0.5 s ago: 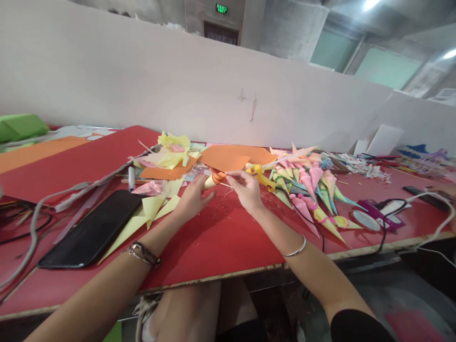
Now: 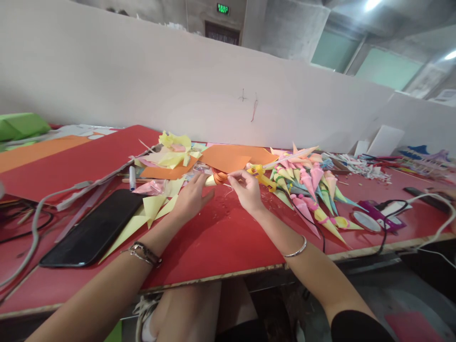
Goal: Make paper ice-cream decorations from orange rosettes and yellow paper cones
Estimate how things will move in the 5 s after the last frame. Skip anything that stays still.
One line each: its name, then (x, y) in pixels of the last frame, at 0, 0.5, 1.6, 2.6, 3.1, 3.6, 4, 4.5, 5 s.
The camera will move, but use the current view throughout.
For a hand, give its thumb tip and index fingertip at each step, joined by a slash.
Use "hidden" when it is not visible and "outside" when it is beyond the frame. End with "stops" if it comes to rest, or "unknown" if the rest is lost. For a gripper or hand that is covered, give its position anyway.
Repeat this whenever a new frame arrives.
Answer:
yellow paper cone with orange rosette: (216, 179) (216, 179) (209, 187) (213, 188) (217, 189) (214, 189) (217, 185) (215, 188) (214, 189)
left hand: (213, 189)/(214, 178) (214, 189)/(213, 179) (215, 193)/(209, 197) (219, 197)/(212, 200) (222, 198)/(221, 194) (218, 198)/(211, 199) (218, 196)/(216, 196) (217, 197)/(212, 198) (218, 197)/(210, 199)
right hand: (229, 177)/(229, 179) (228, 178)/(228, 180) (221, 185)/(216, 182) (224, 183)/(221, 184) (226, 180)/(224, 183) (224, 181)/(224, 181) (227, 178)/(228, 181) (225, 180)/(226, 183) (225, 180)/(224, 181)

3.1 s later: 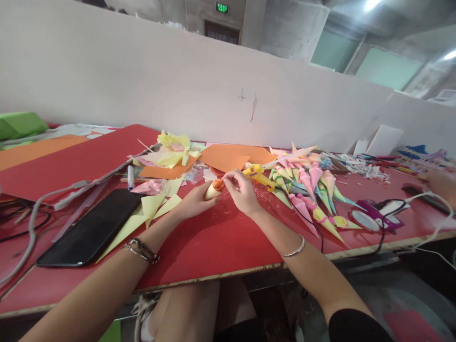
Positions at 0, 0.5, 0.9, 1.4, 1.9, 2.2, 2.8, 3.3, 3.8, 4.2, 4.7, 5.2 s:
yellow paper cone with orange rosette: (215, 188) (212, 188) (216, 185) (213, 188) (212, 189) (211, 192) (210, 193) (210, 194) (209, 200) stops
left hand: (220, 197)/(220, 193) (217, 198)/(209, 199) (216, 196)/(214, 195) (216, 196)/(211, 198) (216, 197)/(209, 199) (216, 200)/(208, 202) (217, 202)/(208, 203) (219, 205)/(209, 203) (220, 206)/(216, 205) (220, 208)/(216, 209) (221, 210)/(218, 210) (220, 203)/(217, 204)
right hand: (225, 180)/(223, 182) (223, 180)/(222, 181) (225, 177)/(226, 181) (223, 179)/(225, 182) (223, 179)/(222, 180) (220, 184)/(217, 182) (219, 186)/(217, 187) (214, 192)/(210, 183) (202, 212)/(200, 201) (201, 216)/(200, 203) (201, 220)/(199, 204) (202, 213)/(203, 201)

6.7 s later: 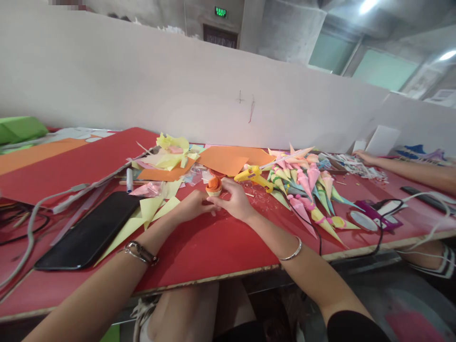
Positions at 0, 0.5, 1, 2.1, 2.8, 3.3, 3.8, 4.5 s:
yellow paper cone with orange rosette: (214, 187) (215, 185) (207, 208) (215, 215) stops
clear plastic bag of pink ribbons: (147, 189) (147, 189) (147, 189) hidden (198, 189) (201, 192) (203, 198) (199, 189)
right hand: (207, 198)/(211, 195) (208, 198)/(211, 197) (209, 208)/(201, 204) (216, 203)/(204, 206) (209, 198)/(201, 192) (210, 192)/(206, 194) (207, 202)/(204, 203) (212, 192)/(212, 194)

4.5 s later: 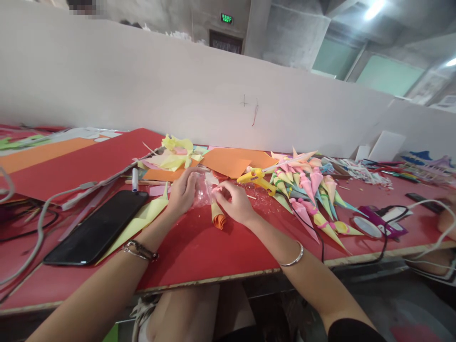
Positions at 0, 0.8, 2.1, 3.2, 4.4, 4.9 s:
thin pink ribbon: (217, 189) (218, 189) (213, 192) (216, 189) (215, 189) (211, 179)
left hand: (193, 173)/(204, 173) (201, 186)/(200, 176) (204, 185)/(206, 178) (205, 185)/(209, 182) (219, 192)/(218, 202) (204, 175)/(207, 176)
right hand: (215, 193)/(215, 195) (217, 193)/(216, 187) (212, 196)/(209, 195) (217, 189)/(212, 189) (215, 194)/(212, 191) (224, 186)/(219, 184)

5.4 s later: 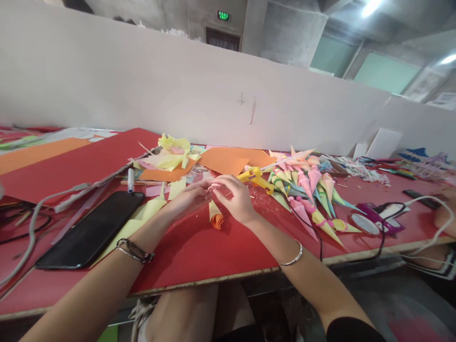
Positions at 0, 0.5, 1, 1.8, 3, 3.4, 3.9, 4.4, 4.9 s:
left hand: (212, 193)/(218, 186) (214, 189)/(215, 189) (215, 190)/(216, 185) (212, 188)/(214, 189) (213, 187)/(211, 190) (204, 182)/(208, 179) (202, 174)/(195, 187) (198, 174)/(201, 180) (201, 177)/(202, 179)
right hand: (216, 189)/(210, 185) (217, 189)/(206, 181) (211, 193)/(211, 180) (210, 207)/(211, 199) (219, 186)/(216, 189) (220, 183)/(213, 186) (215, 189)/(210, 191) (215, 188)/(209, 193) (213, 193)/(211, 194)

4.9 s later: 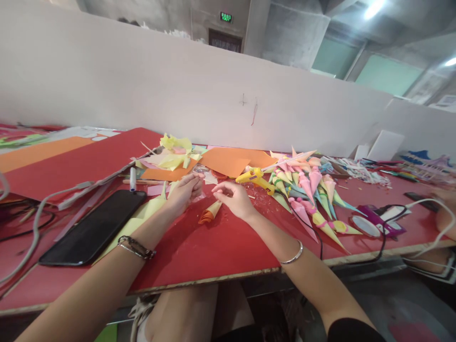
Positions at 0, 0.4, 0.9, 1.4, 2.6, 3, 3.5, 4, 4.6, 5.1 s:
right hand: (214, 192)/(212, 194) (218, 188)/(210, 187) (215, 191)/(210, 194) (220, 188)/(212, 188) (219, 187)/(212, 186) (216, 191)/(212, 189) (215, 192)/(216, 188) (219, 186)/(217, 185) (216, 189)/(210, 189) (217, 190)/(208, 188)

